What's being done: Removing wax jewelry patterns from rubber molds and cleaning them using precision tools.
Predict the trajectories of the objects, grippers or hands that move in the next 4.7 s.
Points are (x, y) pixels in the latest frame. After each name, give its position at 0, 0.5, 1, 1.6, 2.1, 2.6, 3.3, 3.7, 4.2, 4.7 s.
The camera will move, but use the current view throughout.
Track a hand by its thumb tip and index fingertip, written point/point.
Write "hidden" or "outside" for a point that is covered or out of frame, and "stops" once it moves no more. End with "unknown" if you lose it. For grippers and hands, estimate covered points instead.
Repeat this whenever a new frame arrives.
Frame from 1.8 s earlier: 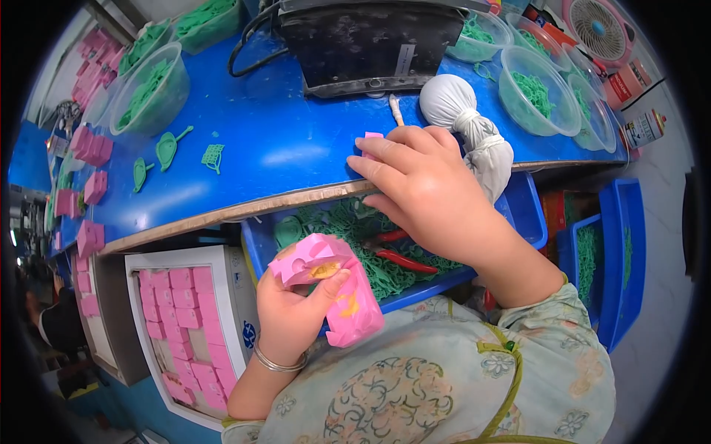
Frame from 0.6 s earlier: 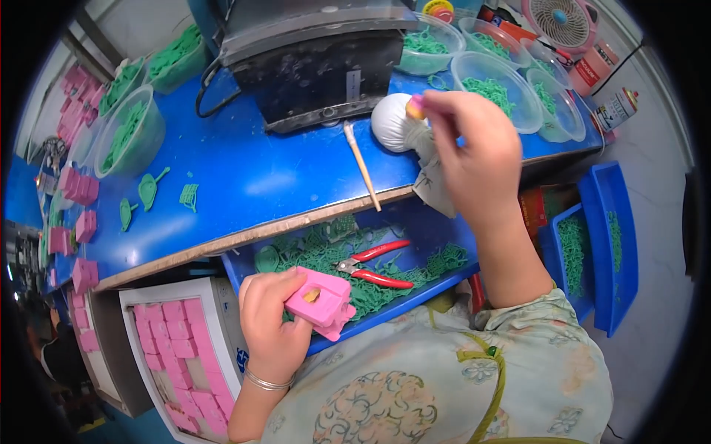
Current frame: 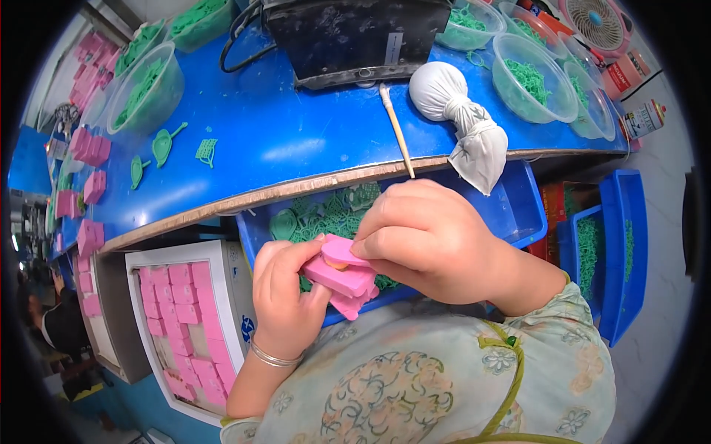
pink rubber mold: (340, 280) (358, 300) (366, 295) (323, 274) (328, 279) (329, 261) (316, 244) (325, 261) (304, 158) (311, 152)
pink mold core with yellow tip: (342, 253) (343, 274) (334, 270) (322, 265) (320, 264) (326, 257) hidden hidden hidden hidden
clear plastic plate: hidden hidden hidden hidden hidden hidden hidden hidden outside (385, 215)
pink rubber mold: hidden hidden hidden hidden hidden hidden hidden hidden outside (374, 139)
left hand: (331, 273)/(322, 242) (347, 285)/(342, 253) (359, 290)/(344, 261) (317, 260)/(304, 239) (307, 245)/(309, 229) (307, 259)/(299, 225) (322, 268)/(303, 216) (315, 290)/(320, 226) (304, 208)/(294, 123) (341, 208)/(264, 78)
right hand: (377, 262)/(369, 250) (342, 297)/(360, 260) (326, 258)/(361, 241) (330, 275)/(329, 246) (328, 291)/(349, 267) (336, 257)/(334, 231) (333, 262)/(336, 227) (343, 284)/(332, 234) outside/(371, 15) (465, 236)/(385, 192)

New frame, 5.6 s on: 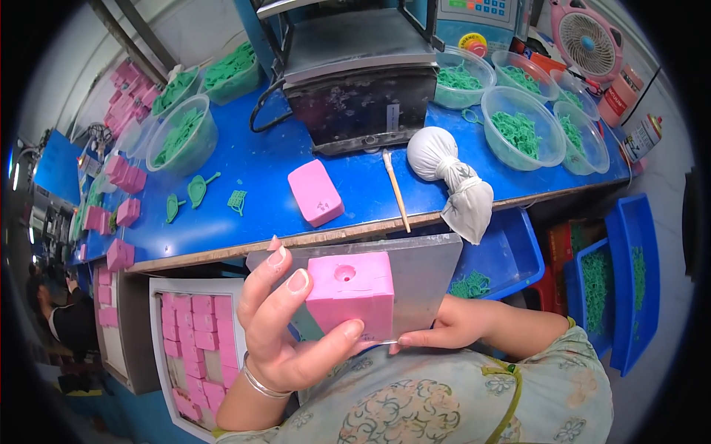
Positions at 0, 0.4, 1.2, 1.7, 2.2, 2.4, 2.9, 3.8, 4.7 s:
pink rubber mold: (350, 293) (365, 221) (358, 10) hidden hidden hidden hidden hidden hidden
clear plastic plate: (405, 283) (383, 288) (363, 47) (357, 66) (358, 66) (343, 73) hidden hidden hidden
pink rubber mold: (315, 192) (315, 192) (319, 192) (320, 194) (319, 196) (315, 199) (209, 332) (217, 390) hidden
wooden-handled brush: (397, 191) (397, 191) (397, 191) (397, 191) (397, 191) (397, 191) (405, 157) (427, 168) (427, 168)
left hand: (371, 336)/(358, 323) (263, 268)/(252, 223) (331, 214)/(302, 187) (331, 215)/(301, 185) (334, 222)/(292, 176) (340, 222)/(296, 164) (235, 330)/(196, 328) (227, 395)/(212, 378) (375, 359)/(347, 298)
right hand: (405, 342)/(378, 329) (446, 338)/(392, 287) (398, 57)/(373, 94) (398, 52)/(378, 93) (399, 57)/(382, 98) (400, 58)/(388, 98) (411, 196)/(411, 175) (381, 266)/(381, 250) (335, 312)/(343, 313)

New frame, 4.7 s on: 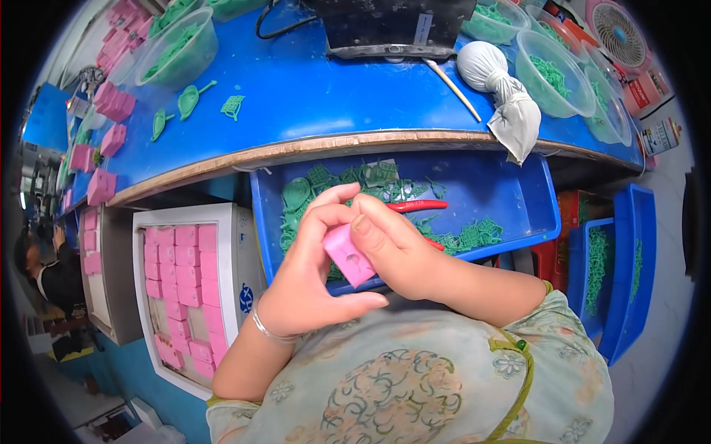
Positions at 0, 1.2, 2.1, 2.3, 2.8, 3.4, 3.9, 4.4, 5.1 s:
pink rubber mold with oval slot: (352, 254) (339, 283) (361, 259) (325, 250) (362, 252) (308, 258) (325, 262) (328, 274) (327, 239)
pink mold core with yellow tip: hidden (425, 141) (408, 122) stops
green wax ring pattern: hidden hidden hidden hidden hidden (294, 228) (309, 243) (326, 260) hidden
left hand: (385, 296)/(358, 215) (310, 278)/(323, 238) (389, 272)/(353, 221) (378, 311)/(334, 224) (391, 313)/(341, 221) (245, 211)/(311, 223) (279, 211)/(324, 204) (260, 210)/(340, 226) (375, 263)/(319, 210)
right hand: (342, 232)/(348, 237) (446, 134)/(419, 180) (357, 276)/(381, 255) (377, 219)/(373, 244) (380, 221)/(335, 222) (346, 319)/(385, 304) (340, 286)/(349, 263) (358, 240)/(351, 242) (346, 271)/(357, 252)

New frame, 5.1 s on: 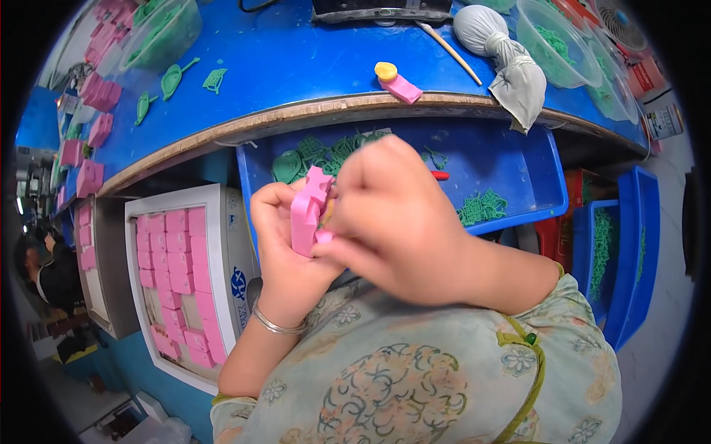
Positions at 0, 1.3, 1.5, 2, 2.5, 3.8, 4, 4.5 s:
pink rubber mold with oval slot: (311, 213) (315, 242) (315, 233) (268, 118) (305, 65) stops
green wax ring pattern: hidden (325, 240) (322, 238) (378, 116) (343, 154) (339, 218) (339, 222) (350, 221)
left hand: (364, 239)/(302, 183) (272, 226)/(308, 193) (279, 221)/(306, 182) (281, 119)/(225, 87) (363, 174)/(354, 146) (355, 236)/(351, 212) (358, 237)/(354, 213) (367, 241)/(364, 216)
right hand: (332, 249)/(343, 226) (343, 241)/(338, 231) (347, 236)/(336, 224) (412, 129)/(388, 115) (385, 171)/(381, 137) (366, 215)/(354, 211) (369, 220)/(353, 214) (383, 230)/(364, 217)

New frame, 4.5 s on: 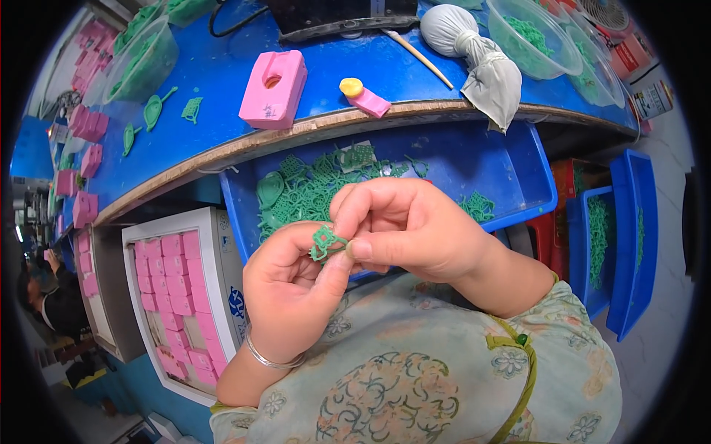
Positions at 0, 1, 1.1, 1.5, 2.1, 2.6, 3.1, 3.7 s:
green wax ring pattern: (325, 243) (337, 244) (337, 244) (339, 238) (338, 241) (339, 244) (340, 239) (345, 237)
left hand: (346, 261)/(340, 237) (350, 259)/(340, 216) (350, 259)/(338, 215) (343, 259)/(323, 234) (346, 259)/(330, 246) unknown
right hand: (357, 252)/(337, 239) (352, 250)/(355, 240) (352, 251)/(354, 240) (351, 243)/(351, 232) (342, 242)/(340, 233) (343, 247)/(343, 238) (342, 241)/(342, 228) (343, 236)/(343, 223)

